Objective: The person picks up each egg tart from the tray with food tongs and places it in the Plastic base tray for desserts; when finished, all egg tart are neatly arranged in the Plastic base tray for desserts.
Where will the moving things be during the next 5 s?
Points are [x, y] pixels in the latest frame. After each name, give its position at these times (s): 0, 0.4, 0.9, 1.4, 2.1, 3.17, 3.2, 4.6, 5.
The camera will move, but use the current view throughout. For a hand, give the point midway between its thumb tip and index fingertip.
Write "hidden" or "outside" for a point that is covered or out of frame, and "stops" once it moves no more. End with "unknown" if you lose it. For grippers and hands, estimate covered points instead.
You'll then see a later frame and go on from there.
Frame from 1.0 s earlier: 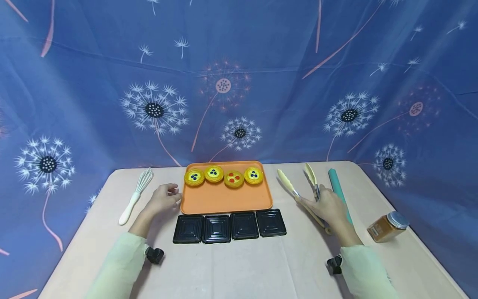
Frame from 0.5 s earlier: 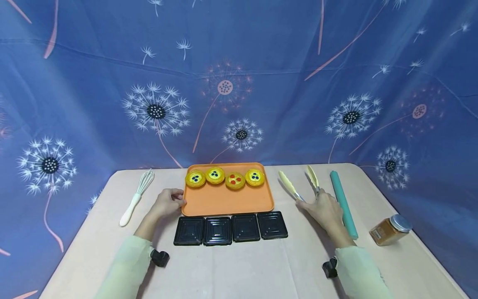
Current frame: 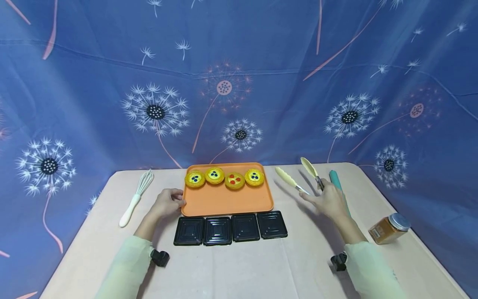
metal food tongs with cream tips: [308, 189] [297, 183] [283, 183] [279, 182] [285, 181] [311, 214] [311, 214] [309, 229] [309, 223]
egg tart with blueberries: [255, 177] [255, 177] [255, 177] [254, 176] [257, 174] [276, 205] [276, 205] [273, 222] [273, 222]
right hand: [315, 193] [303, 189] [288, 185] [285, 185] [291, 184] [321, 217] [321, 218] [317, 231] [320, 226]

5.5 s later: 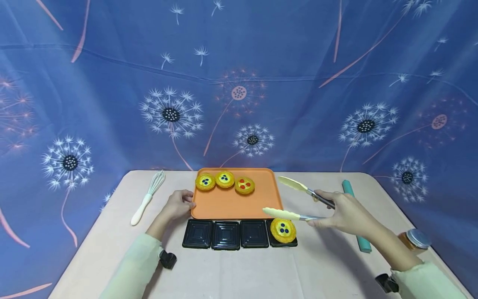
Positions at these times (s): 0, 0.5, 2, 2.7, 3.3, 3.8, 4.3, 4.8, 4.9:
metal food tongs with cream tips: [307, 205] [279, 184] [269, 182] [285, 189] [287, 211] [284, 226] [282, 230] [284, 225] [285, 222]
egg tart with red fruit: [244, 186] [244, 186] [248, 178] [260, 184] [258, 207] [256, 223] [255, 229] stops
right hand: [318, 207] [287, 188] [275, 184] [296, 193] [299, 216] [295, 230] [292, 235] [294, 228] [295, 225]

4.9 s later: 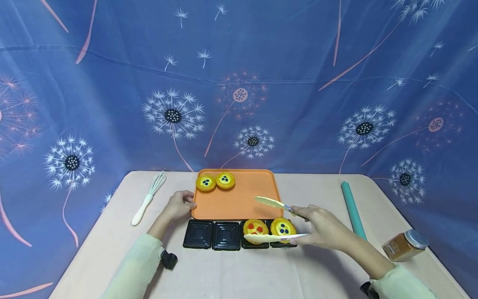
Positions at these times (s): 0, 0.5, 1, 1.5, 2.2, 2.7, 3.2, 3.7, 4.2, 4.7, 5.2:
metal food tongs with cream tips: [285, 223] [278, 204] [256, 186] [248, 184] [248, 180] [258, 194] [259, 218] [256, 228] [256, 224] [245, 192] [228, 183]
egg tart with blueberries: [225, 180] [225, 180] [225, 180] [225, 180] [226, 177] [229, 191] [226, 218] [226, 230] stops
right hand: [295, 226] [289, 206] [264, 187] [255, 185] [256, 182] [267, 196] [267, 220] [266, 231] [267, 223] [254, 194] [236, 185]

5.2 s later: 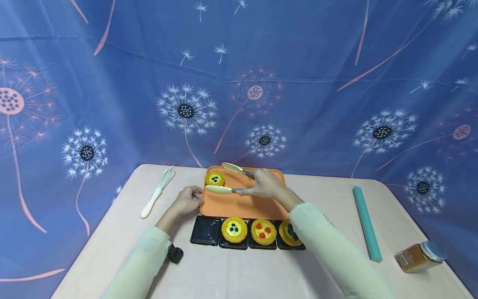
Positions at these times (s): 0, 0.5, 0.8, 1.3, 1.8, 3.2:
metal food tongs with cream tips: [238, 182] [233, 183] [234, 181] [239, 181] [241, 204] [239, 222]
egg tart with blueberries: [215, 179] [215, 179] [216, 176] [218, 176] [216, 202] [205, 228]
right hand: [246, 184] [241, 189] [241, 185] [246, 184] [250, 210] [249, 223]

